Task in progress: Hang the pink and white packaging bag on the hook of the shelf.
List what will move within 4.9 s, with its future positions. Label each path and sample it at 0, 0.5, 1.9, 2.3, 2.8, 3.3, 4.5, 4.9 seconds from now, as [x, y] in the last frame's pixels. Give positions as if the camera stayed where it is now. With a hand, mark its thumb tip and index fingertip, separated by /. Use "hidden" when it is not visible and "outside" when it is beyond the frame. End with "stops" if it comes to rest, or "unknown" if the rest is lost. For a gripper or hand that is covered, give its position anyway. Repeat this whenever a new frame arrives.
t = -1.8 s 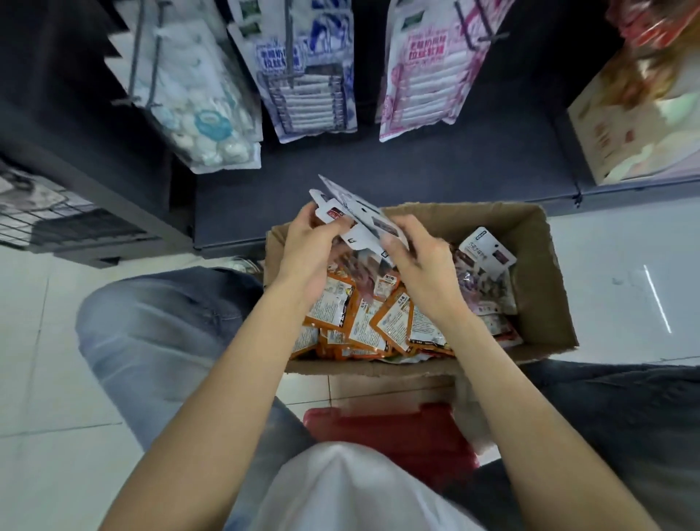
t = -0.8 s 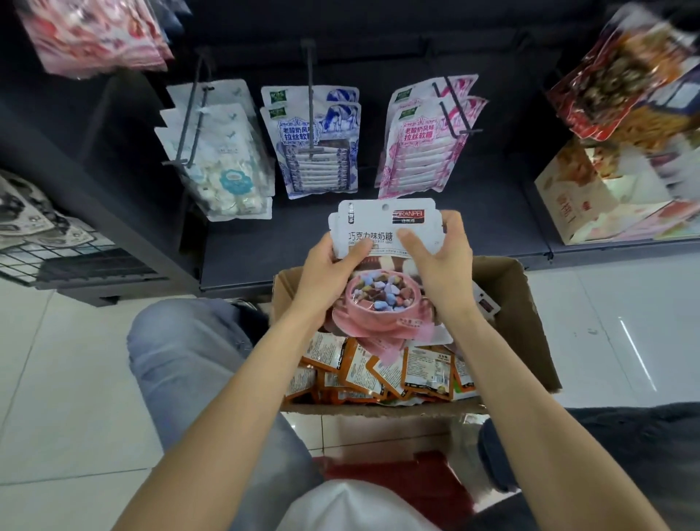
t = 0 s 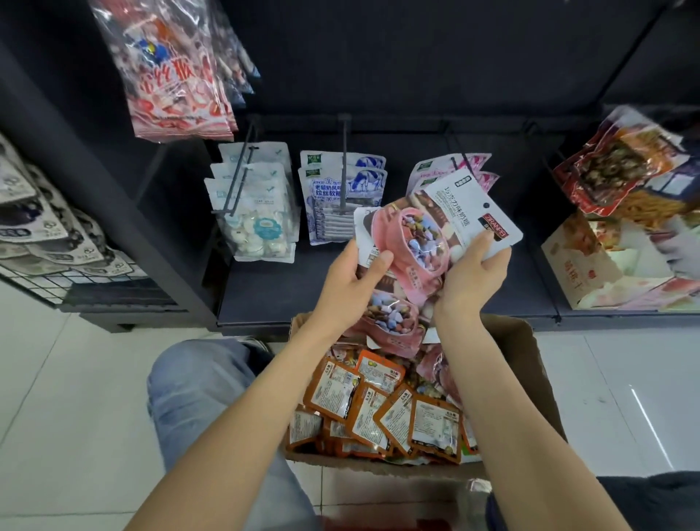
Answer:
pink and white candy bag: [437, 232] [375, 18] [214, 3] [220, 3] [248, 7] outside stops
pink and white candy bag: [388, 315] [276, 136] [138, 52] [132, 25] [177, 48] [111, 8] [233, 61] [204, 2]
pink and white candy bag: hidden hidden hidden hidden hidden hidden [142, 67] [163, 83]
left hand: [387, 251]/[382, 261] [285, 132]/[280, 122] [204, 52]/[205, 15] outside/[217, 12] [241, 2]/[237, 37] [153, 4]/[164, 8] [185, 77]/[207, 76] [237, 13]/[214, 64]
right hand: [491, 236]/[480, 232] [449, 52]/[430, 62] [278, 9]/outside [281, 6]/outside outside outside [330, 90]/[342, 57] [317, 54]/outside

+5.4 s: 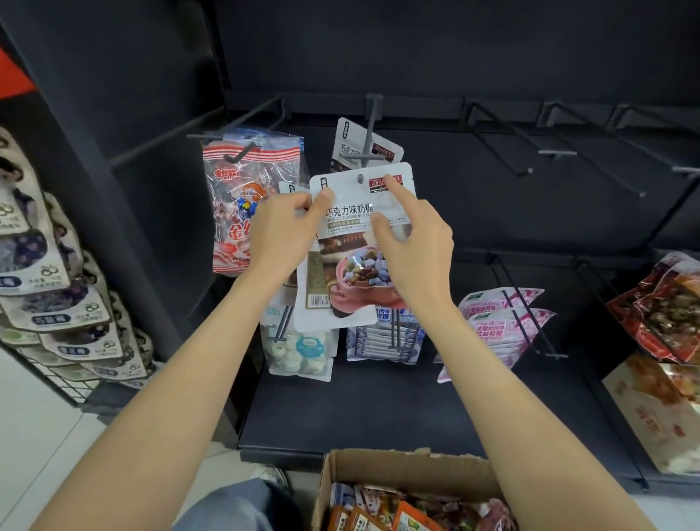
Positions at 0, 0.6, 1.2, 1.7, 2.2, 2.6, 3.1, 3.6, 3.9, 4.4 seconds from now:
pink and white candy bag: [363, 241] [385, 168] [385, 168] [385, 168] [385, 168] [385, 168] hidden hidden hidden hidden
pink and white candy bag: [274, 259] [292, 273] [324, 252] [328, 286] [353, 246] [351, 230] [362, 206] [379, 158] [379, 158] hidden
pink and white candy bag: [317, 285] [325, 248] [354, 258] [386, 267] [457, 263] [454, 281] [451, 280] [378, 247] [363, 248] [364, 203]
left hand: [329, 186]/[303, 226] [306, 214]/[314, 207] [358, 261]/[365, 245] [337, 236]/[353, 229] [342, 197]/[343, 189] [343, 170]/[337, 179] [351, 160]/[347, 169] [344, 209]/[317, 167] [346, 225]/[342, 175] [354, 184]/[345, 159]
right hand: [379, 208]/[388, 172] [390, 207]/[396, 173] [374, 327]/[370, 284] [400, 277]/[393, 255] [462, 261]/[472, 235] [459, 276]/[470, 253] [476, 261]/[478, 251] [408, 225]/[410, 210] [398, 227]/[409, 183] [359, 239]/[378, 185]

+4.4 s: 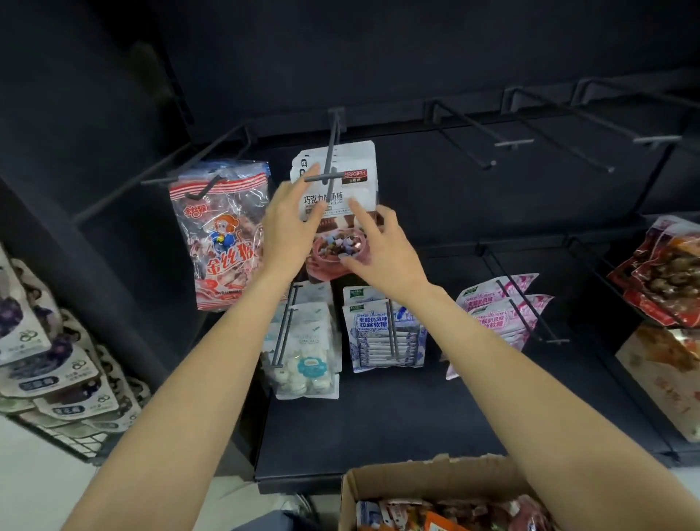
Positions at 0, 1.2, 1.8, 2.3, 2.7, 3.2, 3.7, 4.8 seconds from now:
orange-edged transparent candy bag: hidden hidden hidden hidden outside [476, 528] [482, 492] [426, 499]
left hand: [326, 199]/[314, 175] outside/[336, 522] outside/[337, 519] outside/[336, 518] outside/[337, 511] outside/[438, 518] outside/[470, 469] outside/[434, 512]
right hand: [341, 253]/[351, 196] outside/[408, 526] outside outside outside outside/[537, 524] [539, 527]/[561, 494] [575, 528]/outside

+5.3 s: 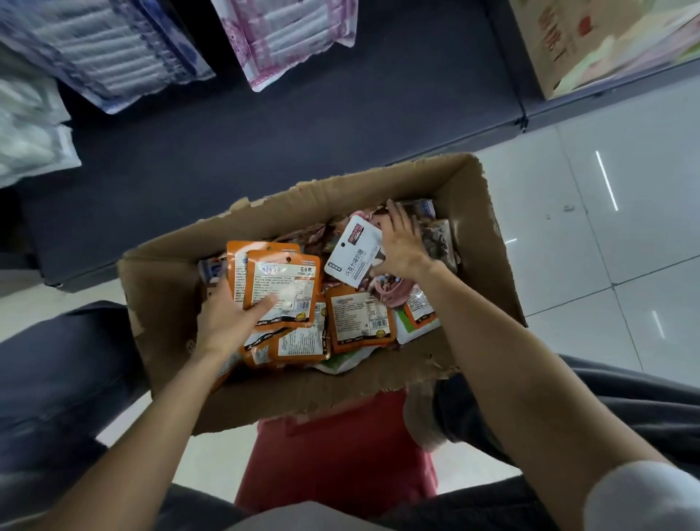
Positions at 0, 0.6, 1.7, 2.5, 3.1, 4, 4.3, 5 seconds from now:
pink and white candy bag: [370, 258] [353, 308] [152, 292] hidden hidden hidden hidden hidden
orange-edged transparent candy bag: [282, 288] [272, 286] [15, 324] hidden hidden hidden hidden hidden
orange-edged transparent candy bag: [238, 266] [223, 269] hidden hidden hidden hidden hidden hidden
left hand: [277, 297]/[255, 276] [267, 292]/[240, 275] [81, 332]/[18, 302] unknown
right hand: [371, 273]/[377, 216] [362, 301]/[355, 270] [135, 294]/[139, 224] unknown

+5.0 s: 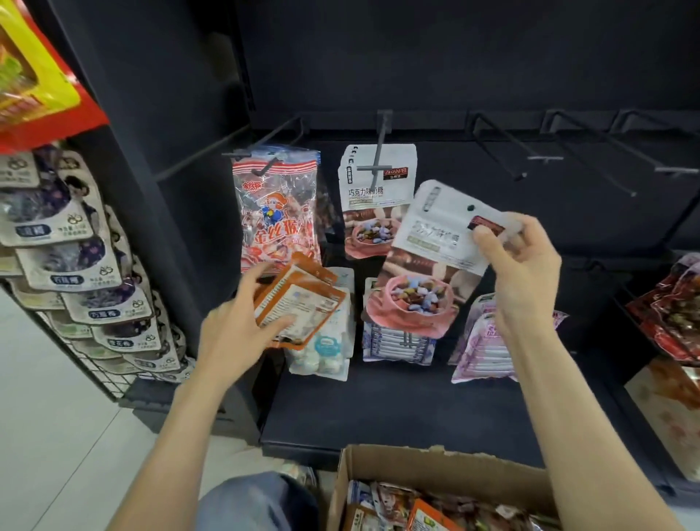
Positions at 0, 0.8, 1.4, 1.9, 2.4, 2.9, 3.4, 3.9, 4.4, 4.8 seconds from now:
pink and white candy bag: [435, 261] [377, 240] [376, 159] stops
orange-edged transparent candy bag: [299, 307] [311, 244] [324, 251] [358, 237] [406, 234] [363, 234] [371, 219] [375, 204] [372, 179] [372, 179]
orange-edged transparent candy bag: hidden [271, 226] [262, 238] [336, 224] [326, 249] [306, 238] [313, 216] [309, 247] [333, 263] [389, 240]
orange-edged transparent candy bag: hidden [316, 300] [330, 309] [332, 306] [333, 303] [335, 305] [344, 279] [319, 300] [331, 324] [319, 304]
left hand: [297, 315]/[275, 263] [314, 246]/[276, 229] [321, 249]/[294, 235] [342, 240]/[344, 238] [303, 245]/[326, 234] [325, 232]/[332, 238] [334, 207]/[333, 210] [304, 248]/[314, 237] [326, 255]/[342, 237] [301, 259]/[300, 235]
right hand: [476, 227]/[488, 226] [394, 193]/[382, 181] [338, 266]/[358, 230] [327, 266]/[364, 221] [419, 235]/[417, 215] [388, 227]/[411, 187] [396, 213]/[401, 182] [404, 219]/[415, 196] [350, 308]/[342, 266] [400, 272]/[412, 242]

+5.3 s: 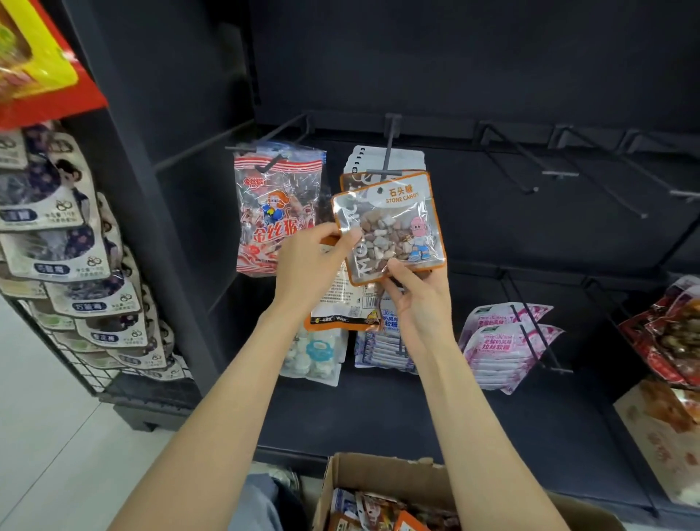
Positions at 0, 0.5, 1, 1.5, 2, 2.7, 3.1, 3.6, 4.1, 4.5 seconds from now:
orange-edged transparent candy bag: [389, 227] [388, 231] [390, 243] [384, 218] [397, 201] [397, 201] [397, 201] hidden hidden hidden
orange-edged transparent candy bag: [345, 296] [339, 295] [334, 305] [342, 279] [340, 287] [391, 241] [381, 233] [384, 202] [382, 202] hidden
left hand: [359, 226]/[356, 242] [357, 227]/[351, 244] [350, 241]/[348, 249] [353, 215]/[348, 226] [327, 268]/[322, 246] [350, 236]/[331, 208] [360, 243]/[352, 195] [364, 210]/[357, 168] [384, 303]/[377, 275] [411, 463]/[417, 441]
right hand: [390, 259]/[410, 232] [414, 251]/[428, 247] [408, 270]/[429, 245] [411, 236]/[417, 210] [384, 288]/[369, 253] [417, 249]/[414, 235] [405, 235]/[417, 216] [398, 220]/[403, 184] [438, 321]/[429, 301] outside

